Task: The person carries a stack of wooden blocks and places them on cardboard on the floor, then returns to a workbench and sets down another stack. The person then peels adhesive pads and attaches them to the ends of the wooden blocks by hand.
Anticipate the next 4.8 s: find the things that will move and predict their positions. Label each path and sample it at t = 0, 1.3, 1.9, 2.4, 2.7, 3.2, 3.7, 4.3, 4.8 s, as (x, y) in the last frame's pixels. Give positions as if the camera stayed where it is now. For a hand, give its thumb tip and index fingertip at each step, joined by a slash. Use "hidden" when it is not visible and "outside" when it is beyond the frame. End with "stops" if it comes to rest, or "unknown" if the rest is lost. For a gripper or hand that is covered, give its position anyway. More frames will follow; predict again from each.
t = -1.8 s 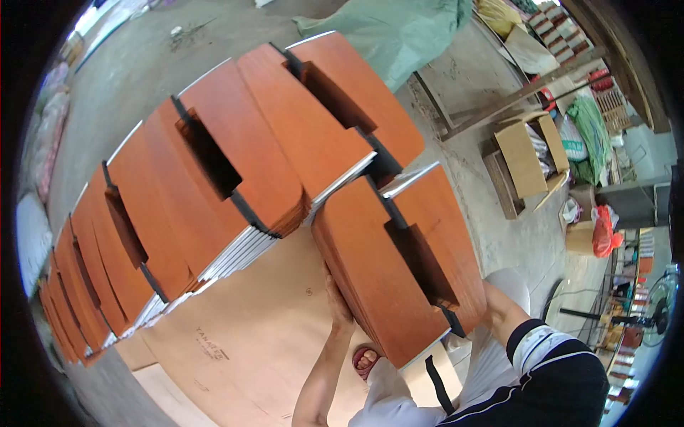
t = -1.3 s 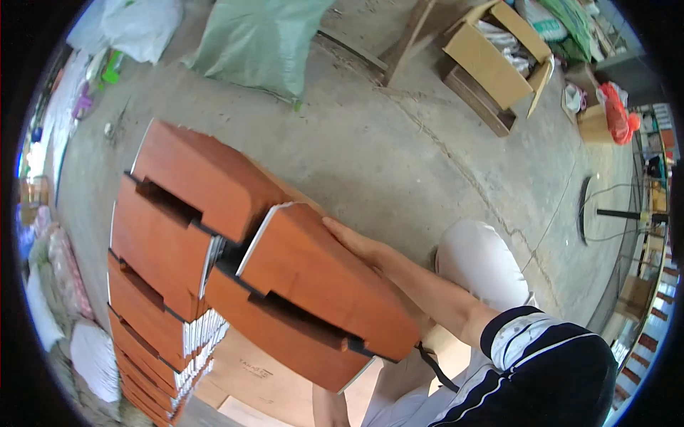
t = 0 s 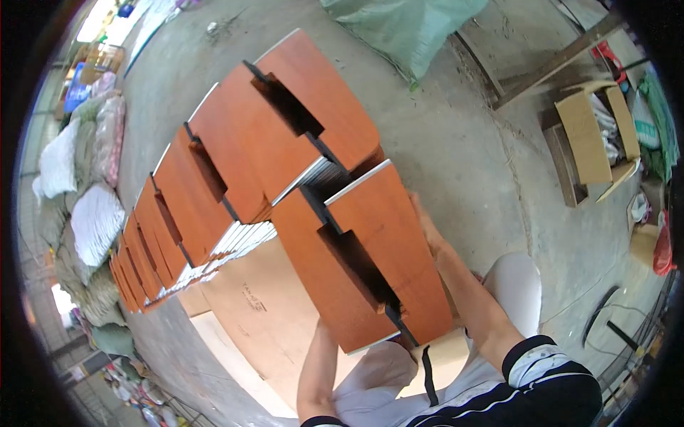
stack of wooden blocks with black pads: (363, 256) (378, 248) (378, 248) (378, 248) (378, 248) (378, 248) (378, 248) (378, 248) hidden
left hand: (297, 257)/(323, 242) (313, 398)/(312, 393) outside outside outside outside unknown
right hand: (413, 194)/(399, 195) (486, 270)/(484, 266) (501, 331)/(497, 328) (498, 373)/(506, 366) (462, 409)/(465, 402) (538, 397)/(535, 387) (558, 391)/(559, 383) outside unknown

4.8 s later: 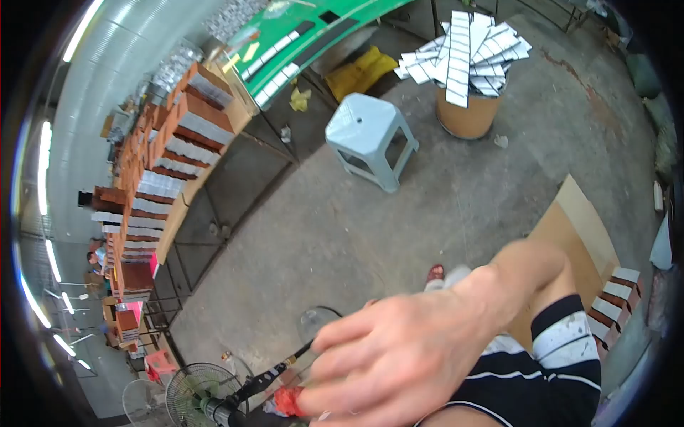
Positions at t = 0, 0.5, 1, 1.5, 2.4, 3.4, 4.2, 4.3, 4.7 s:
left hand: (380, 303)/(380, 299) (356, 252)/(357, 249) (311, 231)/(313, 230) (240, 148)/(242, 147) (273, 94)/(275, 76) (285, 77)/(282, 71) (283, 76)/(277, 67) (281, 77)/(275, 67) (246, 114)/(240, 118)
right hand: (357, 415)/(332, 403) (199, 178)/(213, 160) (180, 76)/(189, 77) (173, 61)/(174, 64) (276, 58)/(278, 58) (316, 46)/(315, 42) (313, 44)/(311, 39) (312, 44)/(311, 39) (304, 34)/(301, 33)

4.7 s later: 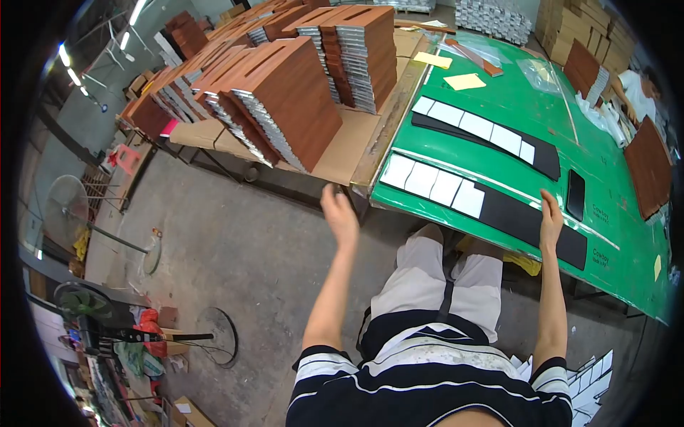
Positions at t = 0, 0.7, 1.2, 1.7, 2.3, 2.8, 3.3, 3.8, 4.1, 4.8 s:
stack of reddish-brown wooden blocks: (286, 104) (285, 94) (279, 101) (282, 101) (294, 112) (298, 114) (374, 88) (507, 56) (524, 62) (518, 73)
left hand: (339, 195)/(328, 186) (279, 148)/(281, 149) (277, 149)/(277, 155) (275, 154)/(279, 158) (284, 162)/(290, 163) unknown
right hand: (544, 202)/(543, 192) (344, 96)/(338, 104) (324, 100)/(322, 107) (329, 98)/(324, 110) (345, 103)/(336, 114) (350, 109)/(340, 115) (434, 99)/(417, 102) (543, 94)/(528, 93) (553, 100)/(542, 98) (550, 111)/(540, 112)

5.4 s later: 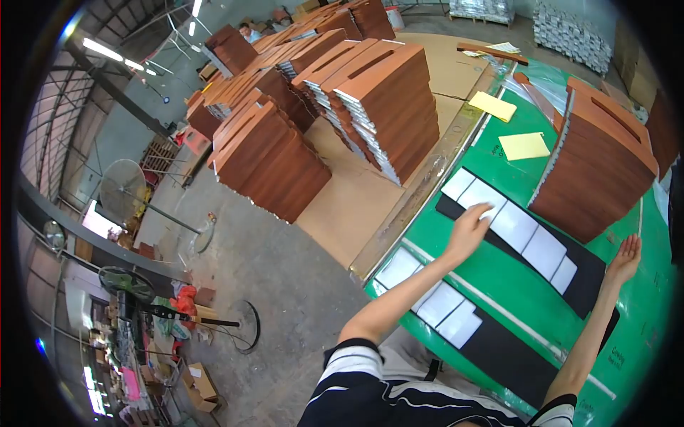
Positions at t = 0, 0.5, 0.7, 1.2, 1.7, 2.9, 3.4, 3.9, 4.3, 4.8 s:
left hand: (487, 220)/(489, 206) (422, 327)/(429, 323) (419, 343)/(427, 341) (425, 358)/(431, 360) (453, 362)/(463, 359) (463, 353)/(468, 343) stops
right hand: (640, 246)/(638, 234) outside outside outside outside (486, 331)/(479, 332) (484, 331)/(477, 330) (483, 331)/(477, 330) stops

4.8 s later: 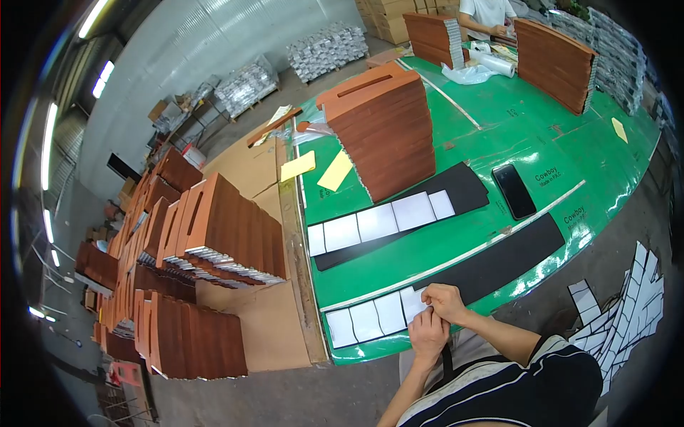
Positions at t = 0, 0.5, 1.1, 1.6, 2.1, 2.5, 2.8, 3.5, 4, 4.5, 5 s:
single notched wooden block: hidden hidden hidden hidden hidden hidden hidden (411, 189) (433, 257) stops
left hand: (443, 317)/(438, 311) (444, 317)/(437, 310) (444, 317)/(438, 308) (444, 317)/(441, 307) (439, 319)/(440, 307) (382, 260)/(378, 248) (330, 144)/(324, 142) (364, 222)/(357, 214) (395, 283)/(387, 272) (433, 319)/(433, 308) (433, 314)/(429, 300)
right hand: (429, 298)/(426, 299) (429, 299)/(426, 298) (434, 294)/(426, 296) (484, 296)/(482, 288) (489, 286)/(485, 279) (468, 224)/(460, 227) (445, 102)/(438, 99) (466, 164)/(462, 147) (473, 238)/(471, 227) (428, 287)/(425, 284) (432, 293)/(425, 285)

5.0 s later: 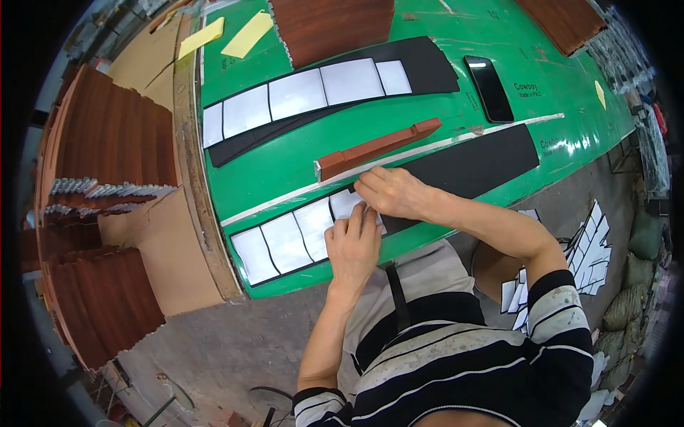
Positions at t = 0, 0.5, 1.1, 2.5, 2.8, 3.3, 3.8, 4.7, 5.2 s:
small black adhesive pad: (353, 189) (363, 155) (327, 162) (329, 160) (333, 160) (334, 160) (336, 160) (341, 153) hidden
left hand: (377, 229)/(372, 209) (341, 220)/(335, 203) (324, 173)/(311, 158) (323, 176)/(314, 161) (322, 175)/(320, 158) (322, 175)/(320, 160) (322, 175)/(326, 159) (288, 93)/(285, 69) (376, 81)/(381, 67)
right hand: (375, 198)/(366, 186) (370, 159)/(358, 147) (341, 162)/(333, 150) (352, 152)/(341, 139) (346, 162)/(339, 148) (346, 161)/(342, 148) (350, 159)/(343, 146) (455, 9)/(447, 2) (390, 60)/(389, 56)

